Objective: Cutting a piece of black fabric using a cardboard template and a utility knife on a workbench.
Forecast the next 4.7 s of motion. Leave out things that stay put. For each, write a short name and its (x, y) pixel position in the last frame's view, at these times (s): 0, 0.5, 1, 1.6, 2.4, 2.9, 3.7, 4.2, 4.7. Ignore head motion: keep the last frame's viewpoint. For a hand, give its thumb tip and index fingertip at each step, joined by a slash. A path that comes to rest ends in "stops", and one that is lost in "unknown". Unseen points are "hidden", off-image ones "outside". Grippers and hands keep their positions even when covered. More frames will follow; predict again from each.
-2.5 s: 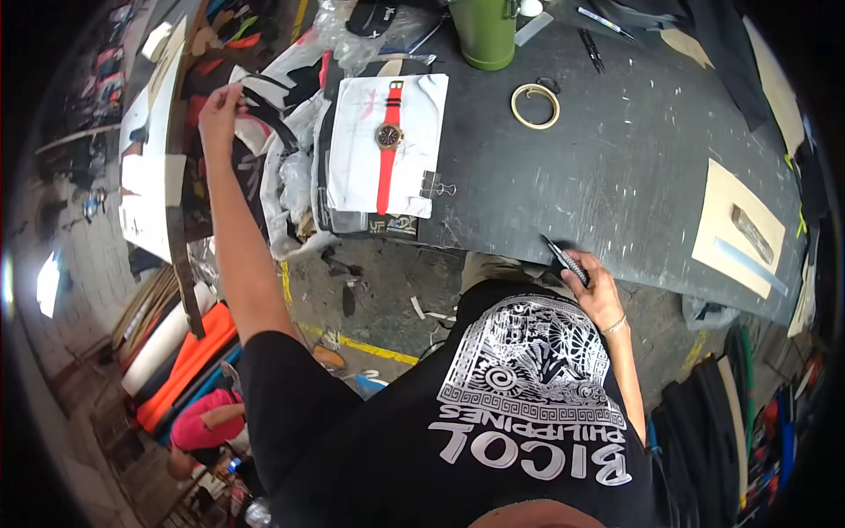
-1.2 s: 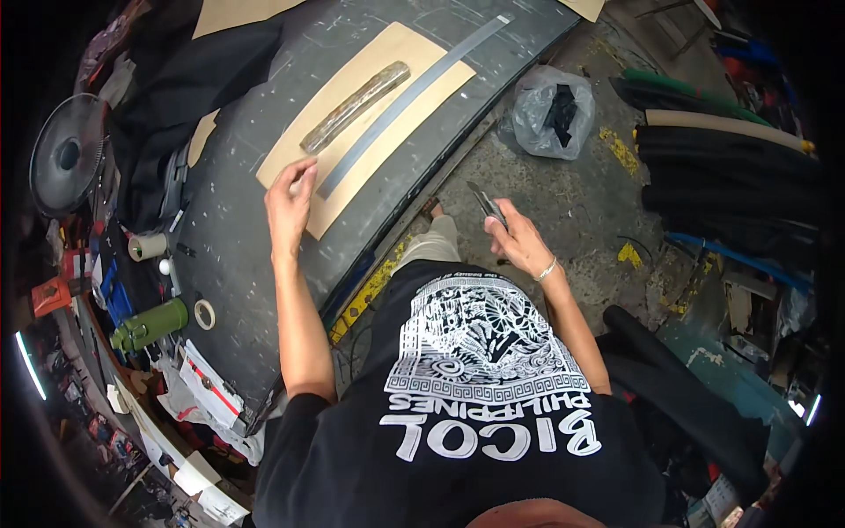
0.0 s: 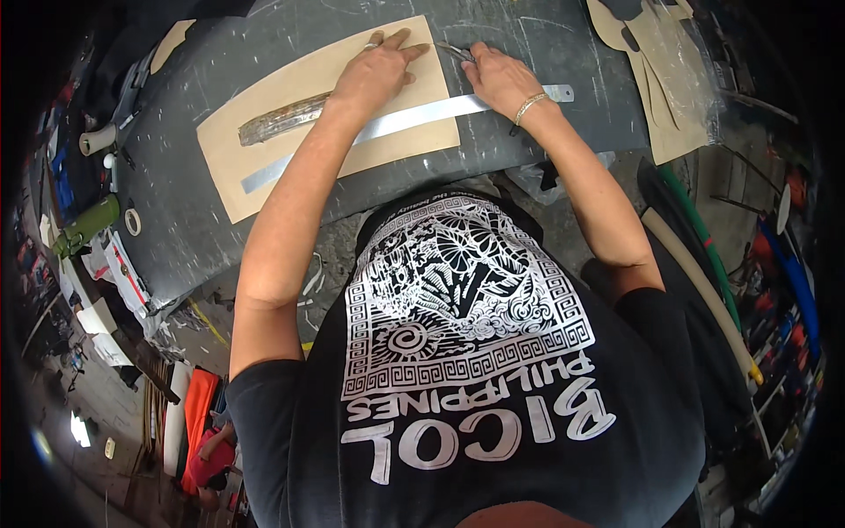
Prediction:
utility knife: (459, 53) (457, 59) (451, 62) (508, 48) hidden hidden hidden hidden outside
left hand: (411, 75)/(430, 46) (409, 80)/(430, 52) (405, 84)/(425, 54) (409, 79)/(429, 48) (417, 82)/(434, 48) (420, 81)/(435, 50) (438, 82)/(453, 52) (436, 64)/(458, 43) (259, 153)/(248, 138)
right hand: (473, 64)/(482, 58) (471, 70)/(480, 63) (465, 74)/(474, 71) (514, 59)/(527, 44) outside outside outside outside outside

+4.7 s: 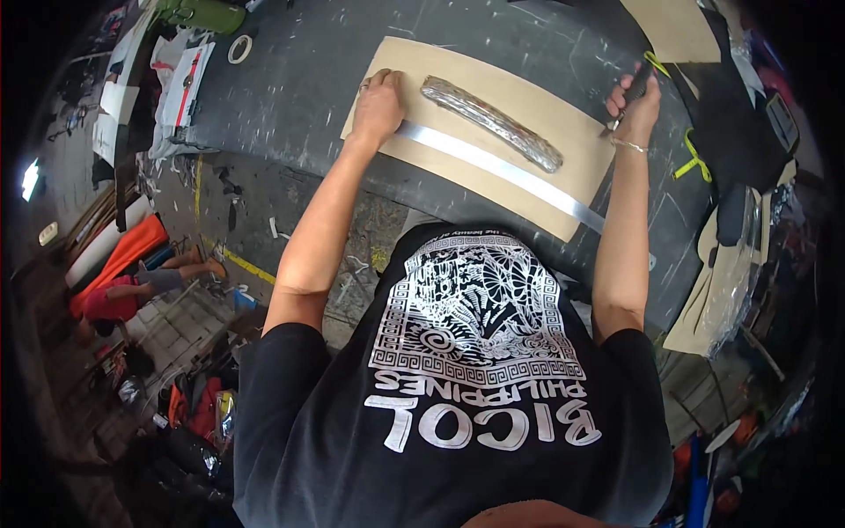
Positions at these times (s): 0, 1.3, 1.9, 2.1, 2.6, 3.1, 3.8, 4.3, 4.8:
utility knife: (632, 92) hidden hidden hidden hidden (396, 35) (400, 164) (360, 98) (360, 98)
left hand: (401, 92)/(403, 72) (410, 91)/(407, 64) (410, 93)/(408, 64) (410, 91)/(406, 64) (416, 87)/(417, 62) (419, 81)/(420, 62) (411, 47)/(425, 43) (404, 50)/(417, 33) (402, 53)/(415, 36)
right hand: (655, 77)/(638, 65) outside/(365, 9) outside/(362, 7) outside/(357, 5) outside (412, 73)/(422, 42) (387, 168)/(387, 181) (349, 100)/(371, 109) (362, 91)/(371, 107)

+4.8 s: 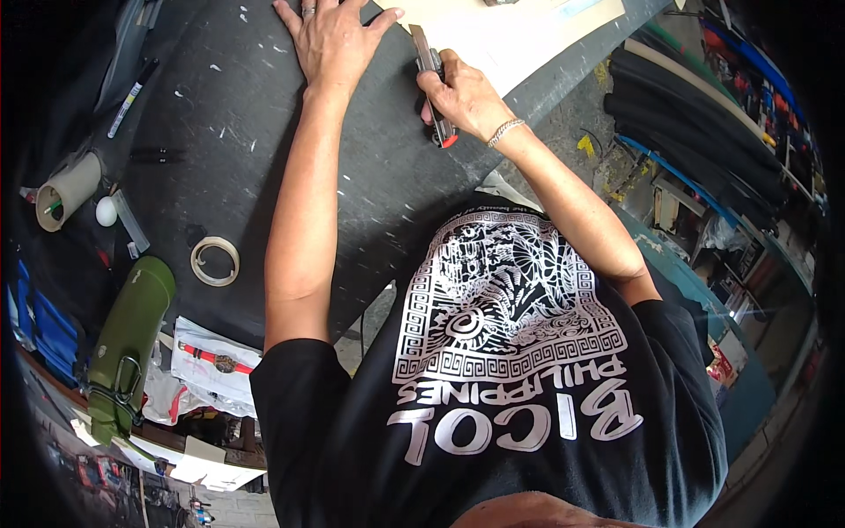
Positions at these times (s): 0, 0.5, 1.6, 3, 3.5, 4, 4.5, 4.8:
utility knife: (432, 84) (418, 78) (422, 72) outside outside stops
metal weight bar: outside outside hidden outside outside (357, 111) (472, 85) (472, 85)
long steel ruler: (578, 7) (578, 7) (578, 7) (578, 7) (580, 3) (577, 3) outside outside
rectangular cardboard template: (508, 33) (508, 33) (508, 33) (508, 33) (508, 33) (508, 33) outside outside
left hand: (397, 15)/outside (393, 17)/outside (393, 20)/(375, 0) (531, 3)/outside (515, 12)/outside (330, 157)/(291, 176) (436, 79)/(368, 92) (434, 81)/(363, 100)
right hand: (426, 77)/(440, 82) (414, 69)/(429, 80) (412, 74)/(433, 70) outside outside outside outside outside

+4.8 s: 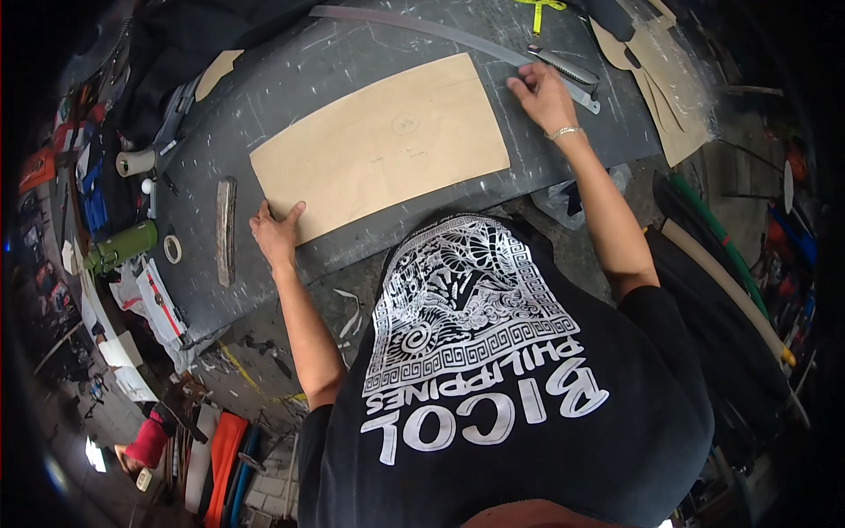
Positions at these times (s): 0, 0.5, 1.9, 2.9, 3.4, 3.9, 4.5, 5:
long steel ruler: (465, 40) (487, 56) stops
rectangular cardboard template: (383, 145) (382, 150) (416, 141) (417, 131) (409, 127) (388, 178) (410, 73) (426, 75)
rectangular black fabric piece: hidden (421, 67) (287, 192) (263, 171) (320, 132) (381, 100) (411, 133) (413, 123)
left hand: (309, 206)/(266, 202) (311, 204)/(271, 199) (271, 166)/(262, 160) (243, 160)/(223, 165) unknown
right hand: (517, 82)/(531, 73) (492, 101)/(501, 91) (530, 123)/(529, 121) (538, 119)/(535, 114) (534, 119)/(536, 111) (528, 132)/(538, 112) (522, 120)/(525, 129) (519, 117)/(537, 114)

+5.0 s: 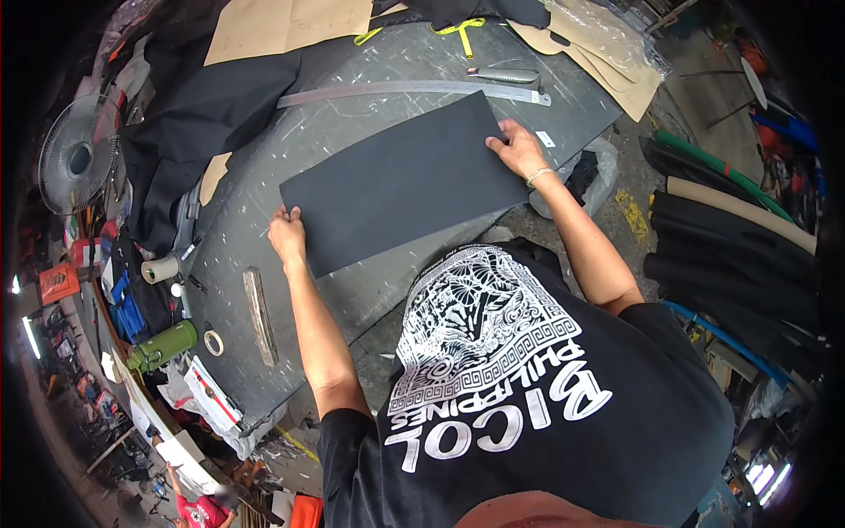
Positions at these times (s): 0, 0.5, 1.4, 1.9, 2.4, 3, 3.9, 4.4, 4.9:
rectangular cardboard template: (400, 133) (414, 131) (604, 74) (726, 121) (675, 95) hidden hidden hidden hidden
rectangular black fabric piece: (403, 181) (402, 193) (586, 143) (699, 150) (659, 120) (640, 53) (567, 3) (562, 13) (562, 13)
clear plastic sheet: (605, 37) (605, 37) (605, 37) (591, 24) (592, 10) (591, 5) (594, 18) (580, 25) (580, 25)
left hand: (302, 208)/(286, 208) (312, 211)/(295, 210) (494, 37)/(484, 34) (630, 54)/(635, 46) (637, 27)/(625, 26) (662, 47)/(656, 42) (606, 68)/(602, 47) (378, 237)/(356, 234) (273, 315)/(253, 320)
right hand: (490, 141)/(506, 132) (490, 161)/(478, 148) (669, 230)/(665, 224) (733, 258)/(732, 248) (715, 209)/(712, 201) (660, 98)/(659, 91) (613, 15)/(594, 13) (683, 50)/(679, 61) (470, 110)/(467, 103)

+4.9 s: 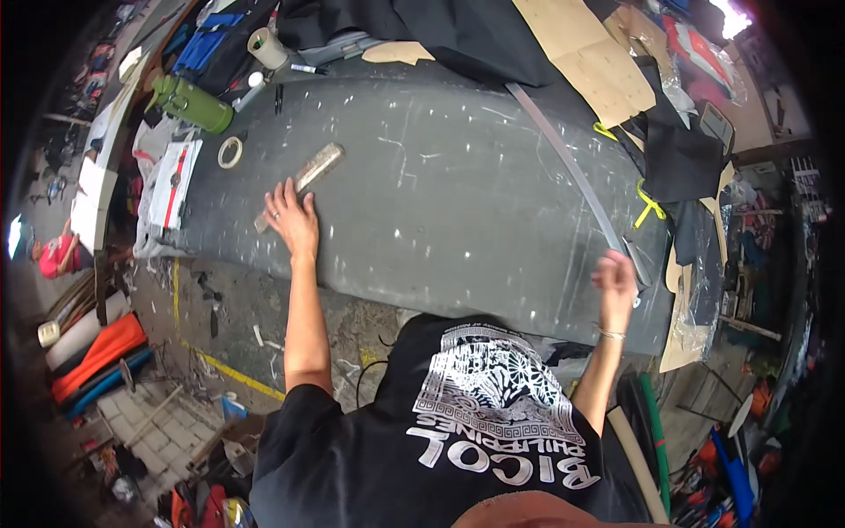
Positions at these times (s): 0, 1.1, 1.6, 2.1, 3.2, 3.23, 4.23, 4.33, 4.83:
metal weight bar: (302, 182) (254, 165) (254, 165) (254, 165) (254, 165) (254, 165) (254, 165) (254, 165) hidden
creased cardboard template with drawn squares: (588, 55) (588, 55) (594, 66) (601, 59) (549, 45) (552, 47) (652, 95) (642, 98) (675, 121)
large black fabric sheet: (436, 29) (436, 29) (436, 29) (436, 29) (434, 43) (439, 44) (419, 61) (409, 83) (422, 147)
left hand: (312, 196)/(293, 179) (441, 95)/(442, 81) (473, 92)/(471, 74) (492, 42)/(494, 41) (384, 57)/(372, 48) (374, 54)/(360, 47) (201, 82)/(204, 60) (197, 93)/(203, 71) (226, 147)/(220, 127)
right hand: (611, 262)/(612, 253) (616, 135)/(619, 136) (615, 113)/(613, 123) (613, 99)/(616, 119) (553, 109)/(554, 117) (550, 108)/(551, 116) (692, 175)/(689, 181) (691, 183)/(689, 190) (728, 203)/(727, 210)

